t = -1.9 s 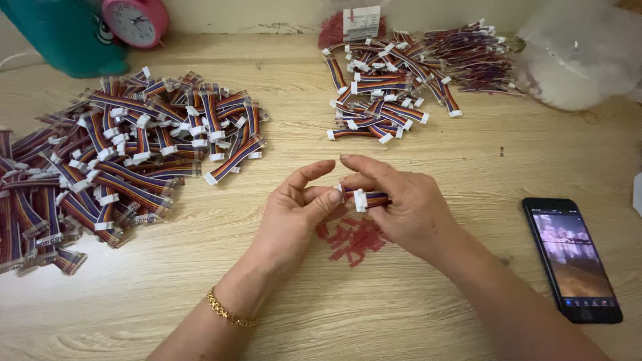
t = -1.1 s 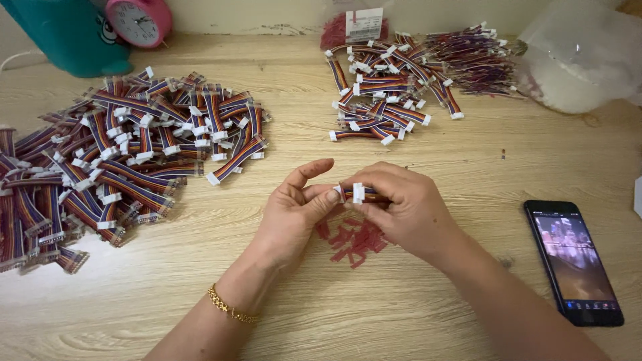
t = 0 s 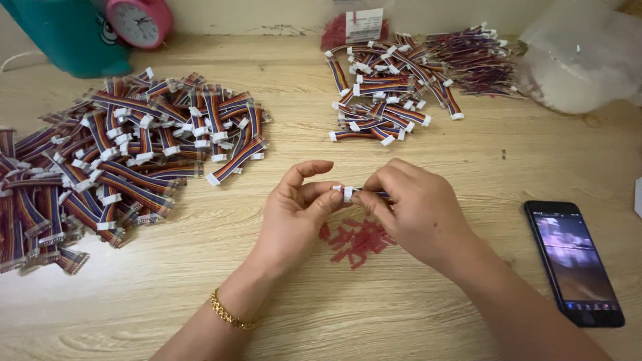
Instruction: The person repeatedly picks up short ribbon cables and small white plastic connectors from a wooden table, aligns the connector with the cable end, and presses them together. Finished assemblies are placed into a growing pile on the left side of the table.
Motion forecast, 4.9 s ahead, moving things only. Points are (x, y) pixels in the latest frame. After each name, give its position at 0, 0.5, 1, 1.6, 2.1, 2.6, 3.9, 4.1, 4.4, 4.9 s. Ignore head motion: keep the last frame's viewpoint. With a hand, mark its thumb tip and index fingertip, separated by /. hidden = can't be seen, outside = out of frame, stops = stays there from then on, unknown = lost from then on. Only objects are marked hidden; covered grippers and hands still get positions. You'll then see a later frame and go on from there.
ribbon cable with white connector: (367, 195) (364, 198) (360, 195) (383, 156) (353, 142) (377, 146) (392, 177) (393, 166) (387, 158) (375, 174)
ribbon cable with white connector: (342, 191) (343, 198) (340, 195) (284, 123) (207, 112) stops
ribbon cable with white connector: hidden hidden hidden hidden hidden (333, 159) (335, 159) (339, 162) (342, 170) (338, 181)
left hand: (339, 195)/(329, 166) (345, 200)/(343, 186) (339, 196)/(337, 183) (257, 141)/(252, 127) (274, 157)/(264, 131) (315, 173)/(314, 157) (309, 173)/(308, 159) (313, 175)/(312, 161) (325, 185)/(321, 169) (331, 188)/(330, 173)
right hand: (356, 194)/(371, 196) (361, 191)/(364, 199) (355, 189)/(359, 193) (367, 170)/(361, 152) (360, 150)/(352, 139) (353, 152)/(358, 118) (373, 194)/(370, 183) (367, 182)/(365, 175) (358, 179)/(356, 169) (351, 189)/(347, 174)

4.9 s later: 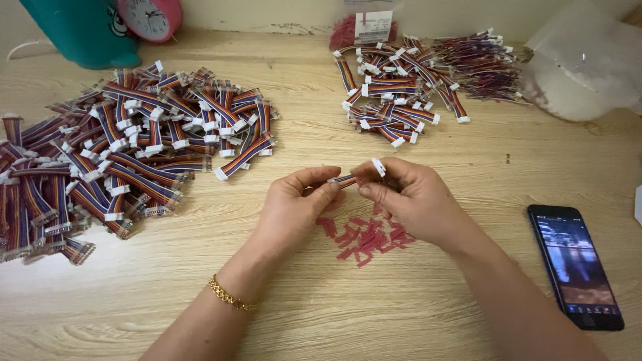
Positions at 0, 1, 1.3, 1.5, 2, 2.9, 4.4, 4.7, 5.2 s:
ribbon cable with white connector: (387, 175) (369, 196) (371, 194) (379, 190) (379, 197) (376, 191) (369, 198) (371, 198) (366, 194)
ribbon cable with white connector: (349, 180) (344, 189) (345, 188) (353, 187) (354, 193) (350, 190) (352, 199) (353, 199) (352, 191)
left hand: (342, 188)/(341, 173) (345, 193)/(337, 167) (344, 193)/(336, 161) (344, 194)/(330, 159) (347, 196)/(332, 160) (344, 194)/(336, 163) (352, 203)/(350, 190) (355, 205)/(355, 192) (345, 194)/(345, 181)
right hand: (362, 189)/(359, 175) (358, 192)/(349, 181) (347, 197)/(346, 182) (350, 196)/(350, 179) (357, 199)/(354, 183) (370, 193)/(373, 191) (364, 197)/(376, 202) (368, 196)/(374, 202) (364, 195)/(370, 198)

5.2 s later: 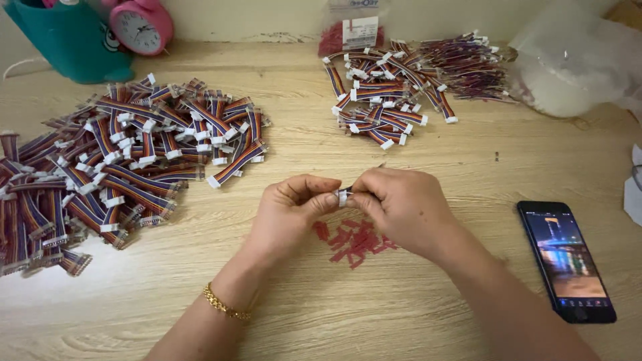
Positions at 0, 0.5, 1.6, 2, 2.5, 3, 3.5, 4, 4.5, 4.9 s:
ribbon cable with white connector: (355, 195) (403, 138) (361, 185) (374, 176) (379, 207) (380, 190) (383, 184) (351, 195) (384, 164) (359, 197)
ribbon cable with white connector: (342, 193) (219, 109) (210, 157) stops
ribbon cable with white connector: hidden hidden (322, 174) (330, 176) (316, 162) (322, 168) (323, 170) (326, 183) (334, 185) (340, 185)
left hand: (336, 196)/(335, 183) (210, 135)/(199, 123) (316, 172)/(297, 133) (310, 171)/(308, 155) (286, 158)/(284, 147) (292, 161)/(291, 152) (292, 162)/(291, 152) (319, 178)/(321, 169) (316, 176)/(320, 168) (332, 185)/(327, 168)
right hand: (353, 196)/(359, 199) (392, 158)/(400, 133) (332, 204)/(328, 183) (353, 186)/(361, 195) (366, 222)/(367, 215) (368, 199)/(365, 192) (363, 190)/(359, 191) (340, 204)/(334, 182) (357, 172)/(354, 168) (348, 199)/(342, 177)

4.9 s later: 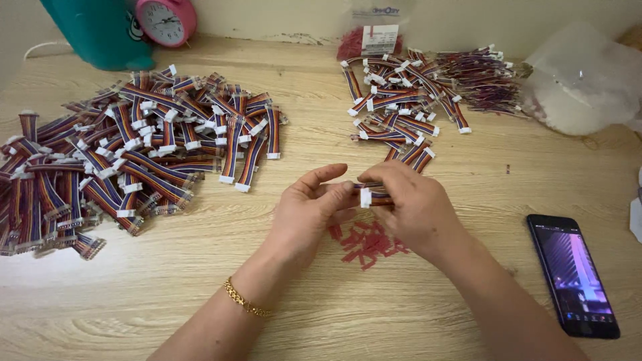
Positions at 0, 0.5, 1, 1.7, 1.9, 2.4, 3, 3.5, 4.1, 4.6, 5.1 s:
ribbon cable with white connector: (378, 199) (377, 195) (386, 189) (385, 197) (381, 200) (381, 184) (376, 193) (374, 193) (420, 145) (388, 130) (365, 168)
ribbon cable with white connector: (359, 187) (351, 188) (360, 188) (359, 191) (358, 188) (355, 184) (353, 191) (353, 193) (228, 108) stops
left hand: (351, 186)/(346, 168) (348, 190)/(337, 165) (347, 186)/(341, 161) (348, 189)/(347, 169) (349, 189)/(349, 173) (341, 181)/(343, 172) (351, 191)/(353, 182) (358, 193)/(359, 181) (224, 126)/(210, 105) (316, 166)/(314, 138) (343, 177)/(334, 152)
right hand: (367, 200)/(363, 178) (359, 203)/(361, 175) (362, 194)/(362, 177) (359, 196)/(358, 176) (365, 201)/(357, 181) (381, 183)/(380, 176) (371, 197)/(379, 191) (366, 194)/(375, 194) (403, 156)/(411, 145) (385, 140)/(386, 129) (360, 171)/(349, 158)

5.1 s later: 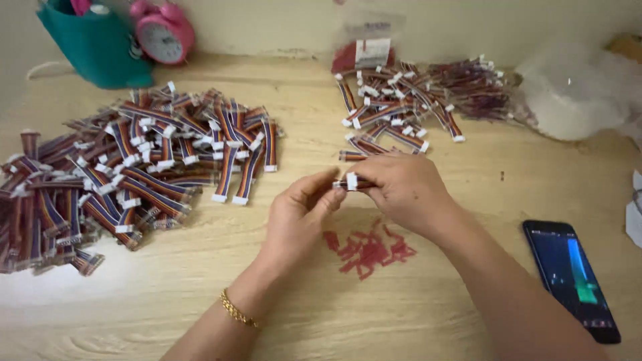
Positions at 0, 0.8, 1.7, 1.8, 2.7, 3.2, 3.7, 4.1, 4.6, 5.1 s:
ribbon cable with white connector: (363, 183) (401, 215) (405, 211) (408, 215) (402, 222) (398, 209) (398, 180) (377, 177) (368, 185) (365, 197)
ribbon cable with white connector: (342, 185) (333, 168) (341, 175) (341, 176) (342, 177) (342, 178) (348, 182) (338, 183) (344, 195) (342, 205)
left hand: (341, 192)/(332, 167) (298, 174)/(300, 164) (310, 179)/(311, 171) (310, 179)/(312, 171) (312, 181)/(314, 172) (313, 180)/(313, 172) (320, 184)/(321, 176) (323, 184)/(326, 176) (333, 191)/(329, 179) (339, 200)/(333, 183)
right hand: (359, 185)/(347, 173) (392, 230)/(394, 220) (396, 226)/(403, 218) (401, 236)/(407, 224) (394, 243)/(411, 233) (389, 227)/(400, 225) (380, 198)/(374, 194) (353, 200)/(348, 184) (354, 196)/(357, 181) (352, 205)/(352, 192)

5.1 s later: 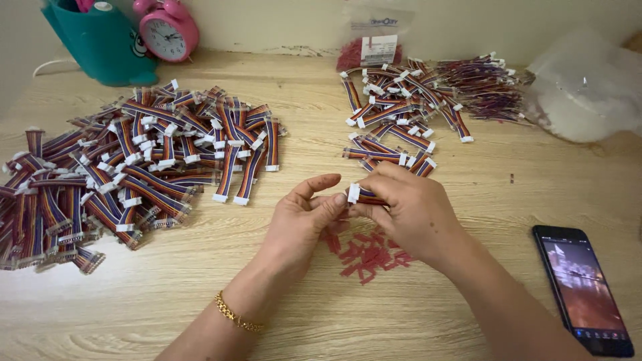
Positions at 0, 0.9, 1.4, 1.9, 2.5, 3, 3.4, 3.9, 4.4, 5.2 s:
ribbon cable with white connector: (368, 196) (370, 196) (372, 202) (371, 193) (365, 202) (365, 196) (418, 175) (409, 168) (408, 156) (394, 203)
ribbon cable with white connector: (344, 204) (346, 197) (347, 198) (344, 196) (347, 202) (347, 197) (213, 122) (207, 171) stops
ribbon cable with white connector: (389, 183) (389, 183) (389, 183) (389, 183) (389, 183) (389, 183) (389, 183) (379, 147) (354, 166) (339, 157)
left hand: (342, 198)/(336, 181) (338, 196)/(333, 179) (339, 197)/(334, 179) (336, 195)/(336, 180) (344, 201)/(347, 190) (346, 198)/(348, 185) (221, 139)/(205, 121) (345, 204)/(336, 173) (337, 194)/(343, 186) (315, 178)/(317, 167)
right hand: (354, 204)/(355, 190) (354, 204)/(358, 196) (356, 204)/(354, 194) (350, 211)/(353, 174) (358, 204)/(368, 203) (357, 198)/(362, 196) (405, 192)/(414, 180) (381, 181)/(390, 186) (372, 180)/(384, 142) (379, 224)/(382, 219)

